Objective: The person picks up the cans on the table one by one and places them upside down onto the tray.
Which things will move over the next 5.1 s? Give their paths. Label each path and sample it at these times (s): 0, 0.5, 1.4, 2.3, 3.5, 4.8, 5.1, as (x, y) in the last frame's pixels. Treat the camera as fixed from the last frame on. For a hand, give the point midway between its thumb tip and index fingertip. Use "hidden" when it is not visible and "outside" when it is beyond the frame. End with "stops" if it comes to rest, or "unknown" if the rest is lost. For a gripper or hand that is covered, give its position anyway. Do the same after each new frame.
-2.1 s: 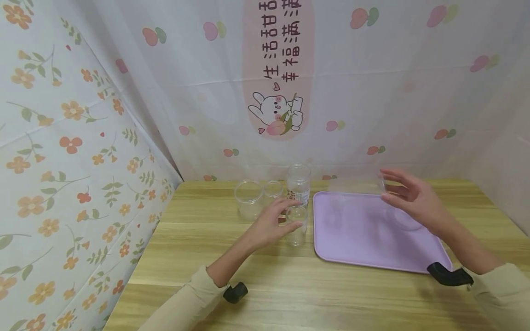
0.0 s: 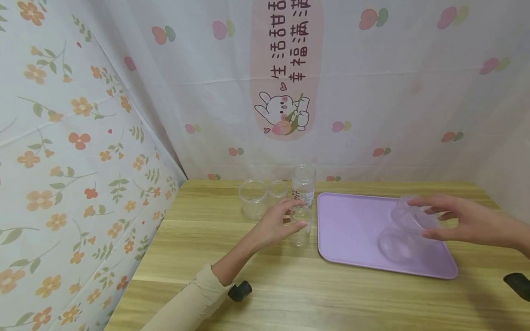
large clear plastic jar: (408, 234) (421, 237) (433, 240) (434, 241) (435, 241) stops
slim clear plastic jar: (301, 227) (301, 227) (301, 227) (301, 228) (293, 228) (276, 207) (279, 200)
left hand: (309, 214) (309, 215) (309, 215) (312, 218) (297, 219) (280, 201) (277, 196)
right hand: (420, 221) (428, 224) (436, 230) (437, 230) (436, 229) (424, 193) (422, 188)

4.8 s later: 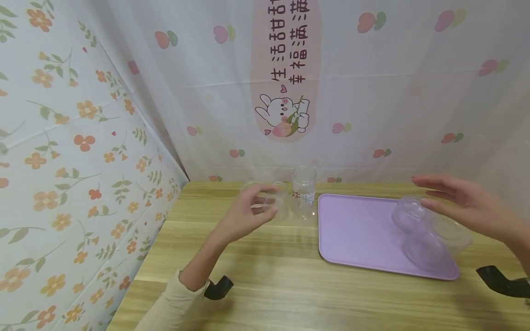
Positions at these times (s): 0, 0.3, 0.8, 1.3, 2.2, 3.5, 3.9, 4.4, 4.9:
slim clear plastic jar: (276, 208) (279, 201) (290, 194) (297, 193) (306, 193) (316, 193) (323, 195) (331, 196) (330, 197)
left hand: (280, 202) (277, 196) (276, 191) (278, 190) (286, 191) (296, 192) (302, 193) (309, 194) (309, 195)
right hand: (423, 193) (421, 188) (411, 189) (399, 188) (383, 185) (362, 189) (357, 192) (352, 197) (351, 199)

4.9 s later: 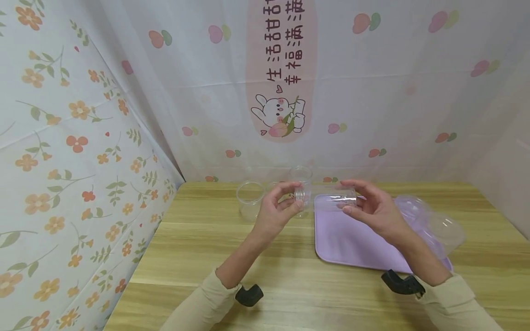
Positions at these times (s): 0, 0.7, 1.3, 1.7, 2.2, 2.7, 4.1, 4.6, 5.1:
slim clear plastic jar: (326, 197) (327, 198) (329, 200) (332, 200) (339, 199) (345, 201) (353, 203) (355, 204) (363, 203)
left hand: (305, 195) (302, 198) (302, 201) (297, 200) (283, 199) (270, 196) (260, 192) stops
right hand: (346, 198) (348, 199) (349, 201) (354, 200) (360, 200) (366, 198) (372, 201) stops

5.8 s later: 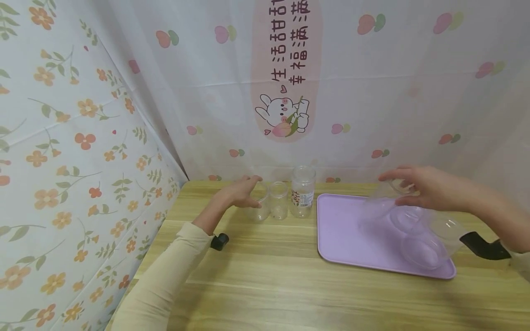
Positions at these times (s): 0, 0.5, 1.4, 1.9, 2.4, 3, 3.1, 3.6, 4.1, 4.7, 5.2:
medium wide clear plastic jar: (257, 202) (257, 202) (257, 202) (257, 202) (257, 202) (257, 202) (257, 202) (257, 202) (257, 201) (250, 202) (246, 200)
right hand: (392, 195) (391, 188) (381, 195) (382, 196) (382, 196) (382, 196) (381, 197) (375, 194) (383, 189) (395, 186) (404, 183)

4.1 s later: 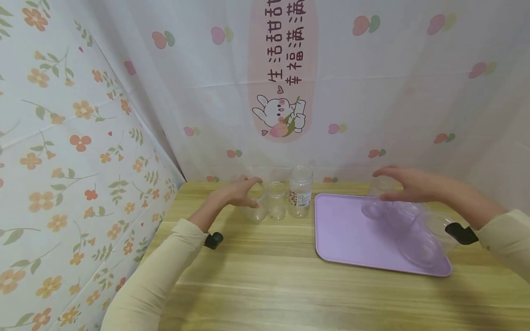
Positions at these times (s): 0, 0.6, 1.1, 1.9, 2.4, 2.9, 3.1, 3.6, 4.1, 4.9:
medium wide clear plastic jar: (254, 201) (248, 203) (243, 201) (242, 198) (248, 195) (256, 193) (258, 194) (264, 193) (269, 191) (276, 191)
left hand: (262, 194) (249, 192) (238, 189) (230, 189) (235, 190) (242, 189) (245, 190) (250, 190) (255, 189) (263, 188)
right hand: (380, 189) (391, 186) (400, 182) (405, 182) (400, 181) (389, 181) (386, 183) (382, 183) (377, 181) (367, 182)

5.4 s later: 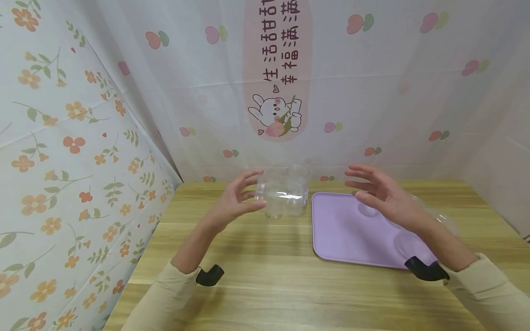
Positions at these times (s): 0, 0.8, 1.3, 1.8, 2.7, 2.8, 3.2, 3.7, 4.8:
medium wide clear plastic jar: (280, 190) (288, 192) (296, 194) (303, 194) (310, 198) (310, 198) (313, 199) (321, 199) (341, 197)
left hand: (266, 188) (275, 189) (282, 188) (288, 187) (295, 194) (295, 195) (291, 194) (273, 185) (261, 176)
right hand: (357, 181) (349, 183) (341, 185) (332, 187) (319, 201) (319, 201) (322, 202) (330, 198) (352, 195)

